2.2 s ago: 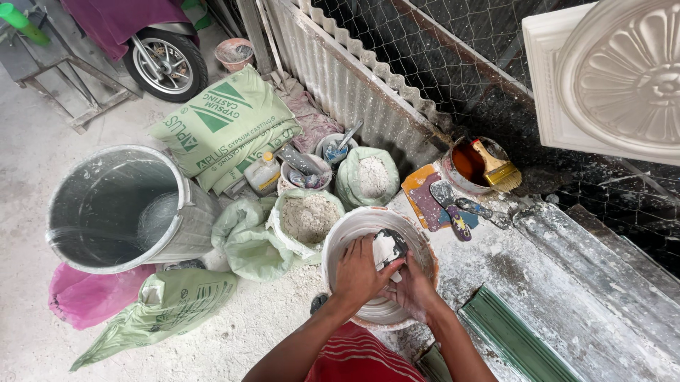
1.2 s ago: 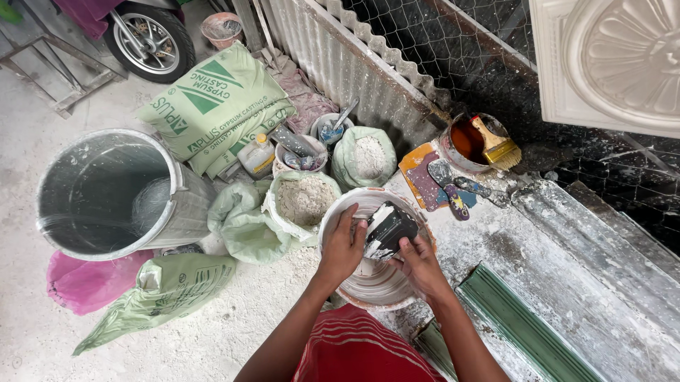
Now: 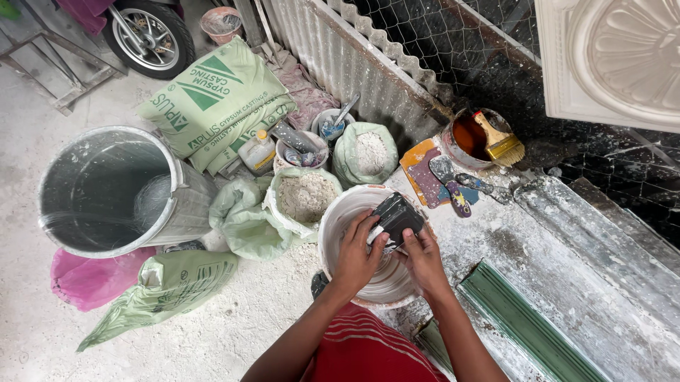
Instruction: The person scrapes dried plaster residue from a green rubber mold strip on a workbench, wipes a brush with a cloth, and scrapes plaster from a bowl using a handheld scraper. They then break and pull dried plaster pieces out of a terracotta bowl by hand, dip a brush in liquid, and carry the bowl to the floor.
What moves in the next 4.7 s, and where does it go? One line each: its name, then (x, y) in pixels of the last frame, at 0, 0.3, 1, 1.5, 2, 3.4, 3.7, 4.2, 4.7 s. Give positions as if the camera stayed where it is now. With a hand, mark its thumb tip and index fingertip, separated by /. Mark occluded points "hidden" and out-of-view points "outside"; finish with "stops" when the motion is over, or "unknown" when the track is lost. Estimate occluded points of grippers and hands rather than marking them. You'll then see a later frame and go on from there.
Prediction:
small black plastic container: (396, 220) (397, 217) (401, 217) (389, 222) (387, 227) (292, 138) (305, 160) (313, 167) (338, 199)
plaster-coated terracotta-colored bowl: (377, 248) (377, 248) (377, 248) (377, 248) (377, 248) (426, 243) (424, 249) stops
left hand: (386, 236)/(378, 216) (379, 230)/(376, 223) (392, 231)/(375, 208) (359, 213)/(379, 220) (381, 224)/(373, 208) (318, 163)/(310, 141) (316, 172)/(308, 161) (328, 184)/(319, 178) (347, 198)/(335, 181)
right hand: (407, 231)/(401, 222) (406, 232)/(398, 231) (413, 232)/(406, 227) (401, 242)/(399, 230) (402, 241)/(410, 236) (456, 287)/(467, 274) (452, 295)/(467, 282) (451, 295)/(463, 284) (448, 298)/(459, 289)

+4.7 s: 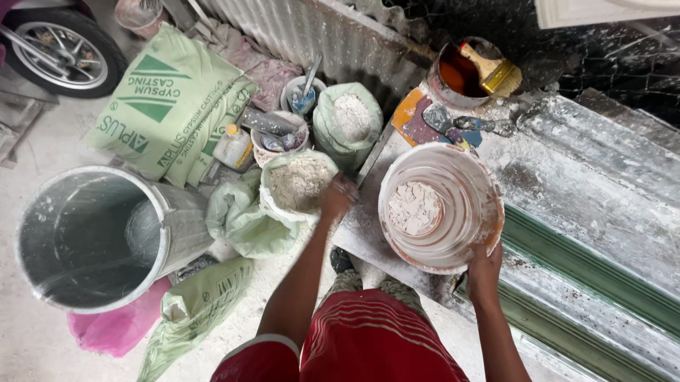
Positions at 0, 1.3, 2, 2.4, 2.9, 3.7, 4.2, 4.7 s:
small black plastic container: (347, 190) (434, 138) (442, 127) stops
plaster-coated terracotta-colored bowl: (441, 208) (432, 260) (430, 253) (440, 236) (468, 199) (417, 205) (427, 210) (413, 182)
left hand: (345, 175)/(328, 160) (398, 121)/(416, 138) (423, 113)/(417, 110) (373, 164)/(371, 148) (359, 202)/(354, 180) (365, 179)/(376, 170) (374, 191)/(397, 190) (352, 175)/(372, 168)
right hand: (474, 244)/(482, 232) (471, 300)/(473, 290) (469, 289)/(472, 279) (484, 266)/(488, 253) (507, 239)/(509, 225) (478, 218)/(457, 221) (487, 207)/(452, 192) (462, 183)/(431, 171)

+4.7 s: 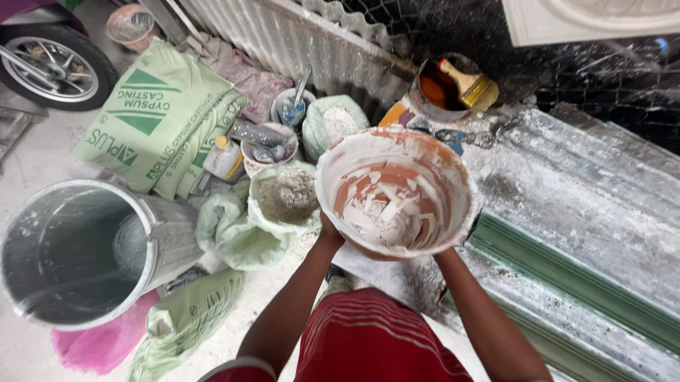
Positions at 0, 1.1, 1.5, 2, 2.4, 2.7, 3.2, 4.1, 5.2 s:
plaster-coated terracotta-colored bowl: (395, 193) (386, 219) (381, 217) (374, 217) (386, 227) (377, 224) (375, 224) (383, 226) (380, 220)
scraper with purple and yellow handle: (443, 153) (443, 153) (443, 153) (443, 153) (443, 153) (443, 153) (443, 153) (445, 157) (358, 186)
left hand: (337, 186)/(357, 179) (369, 220)/(355, 188) (331, 206)/(321, 182) (330, 160)/(314, 144) (357, 209)/(360, 174) (324, 210)/(323, 181) (316, 179)/(320, 175) (335, 212)/(320, 192) (357, 208)/(357, 184)
right hand: (444, 193)/(415, 181) (416, 221)/(434, 206) (424, 220)/(434, 202) (421, 226)/(431, 203) (427, 213)/(434, 196) (422, 208)/(424, 192) (419, 245)/(429, 220) (442, 167)/(456, 151) (464, 158)/(455, 161)

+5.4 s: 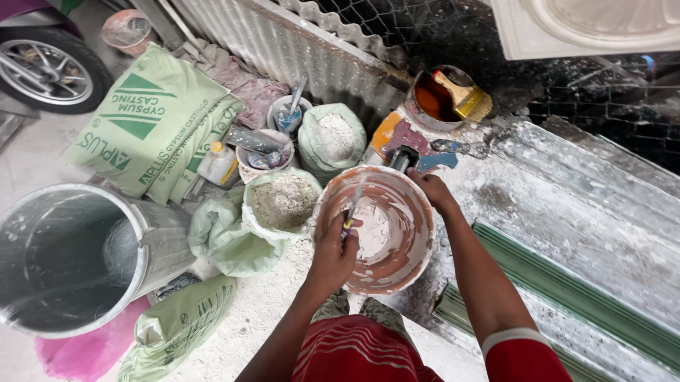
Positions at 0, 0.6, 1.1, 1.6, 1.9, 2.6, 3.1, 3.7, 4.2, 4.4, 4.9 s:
small black plastic container: (403, 160) (422, 156) stops
plaster-coated terracotta-colored bowl: (374, 229) (375, 228) (356, 226) (353, 227) (350, 226) (350, 231) (356, 215) (351, 208) (339, 210) (336, 214) (334, 217)
scraper with purple and yellow handle: (352, 209) (354, 200) (357, 194) (385, 234) (380, 229) (361, 258) (387, 226) (355, 245) (365, 258) (321, 234) (355, 259)
left hand: (354, 232)/(350, 208) (358, 229)/(348, 201) (362, 227)/(362, 208) (372, 245)/(381, 223) (368, 237)/(378, 207) (359, 263)/(376, 246) (375, 247)/(386, 230) (368, 261)/(374, 231) (358, 275)/(362, 267) (326, 256)/(326, 238) (355, 270)/(352, 252)
right hand: (405, 165)/(414, 188) (430, 159)/(431, 147) (408, 192)/(398, 186) (402, 187)/(389, 183) (398, 185)/(387, 183) (394, 182)/(386, 181) (402, 170)/(388, 167) (381, 172)/(374, 161) (360, 184)/(354, 164) (366, 197)/(344, 172) (360, 198)/(340, 175)

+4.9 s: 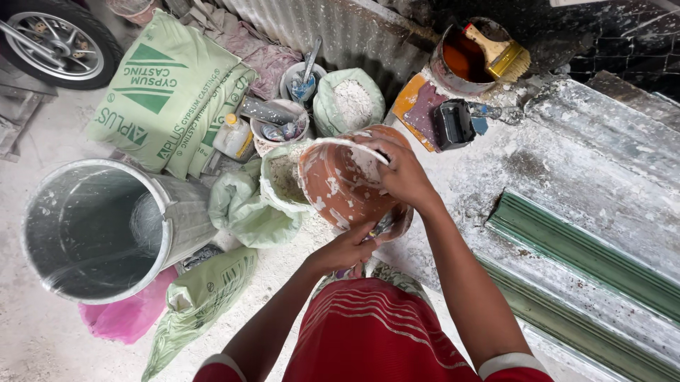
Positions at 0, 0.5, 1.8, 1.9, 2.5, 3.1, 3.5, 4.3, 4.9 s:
plaster-coated terracotta-colored bowl: (356, 188) (391, 200) (392, 195) (396, 192) (400, 201) (392, 200) (388, 207) (377, 196) (379, 197)
scraper with purple and yellow handle: (377, 230) (352, 213) (335, 173) (338, 184) (396, 174) (377, 179) (386, 193) (359, 163) (381, 183)
left hand: (377, 241)/(373, 223) (344, 228)/(344, 211) (320, 198)/(327, 174) (329, 204)/(330, 184) (404, 196)/(401, 191) (380, 204)/(377, 196) (386, 205)/(385, 201) (362, 173)/(360, 161) (366, 173)/(361, 158)
right hand: (383, 167)/(362, 143) (384, 191)/(359, 170) (357, 165)/(346, 156) (370, 161)/(359, 151) (397, 160)/(385, 148) (384, 161)/(374, 147) (374, 169)/(362, 159) (363, 159)/(353, 146) (363, 151)/(356, 136)

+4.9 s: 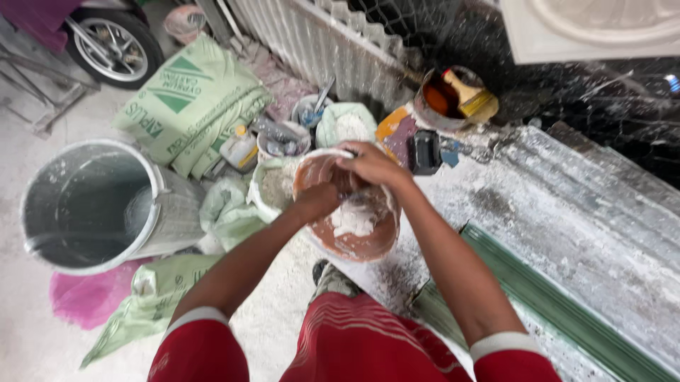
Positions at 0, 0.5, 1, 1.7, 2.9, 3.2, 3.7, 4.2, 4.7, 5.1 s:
plaster-coated terracotta-colored bowl: (347, 205) (351, 198) (353, 190) (351, 214) (344, 214) (345, 214) (342, 217) (340, 214) stops
scraper with purple and yellow handle: (355, 196) (323, 172) (351, 184) (379, 212) (362, 221) hidden hidden hidden hidden hidden
left hand: (342, 185)/(339, 171) (315, 188)/(317, 184) (341, 201)/(339, 191) (369, 219)/(368, 216) (368, 226)/(367, 225) (366, 228)/(365, 224) (358, 220)/(358, 216) (355, 219)/(357, 218) (338, 215)/(339, 211) (340, 212)/(341, 211)
right hand: (338, 159)/(335, 147) (351, 153)/(349, 143) (381, 155)/(377, 135) (365, 184)/(360, 165) (352, 183)/(347, 163) (351, 182)/(343, 162) (342, 186)/(337, 166) (340, 179)/(333, 162) (333, 179)/(329, 160) (326, 178)/(325, 159)

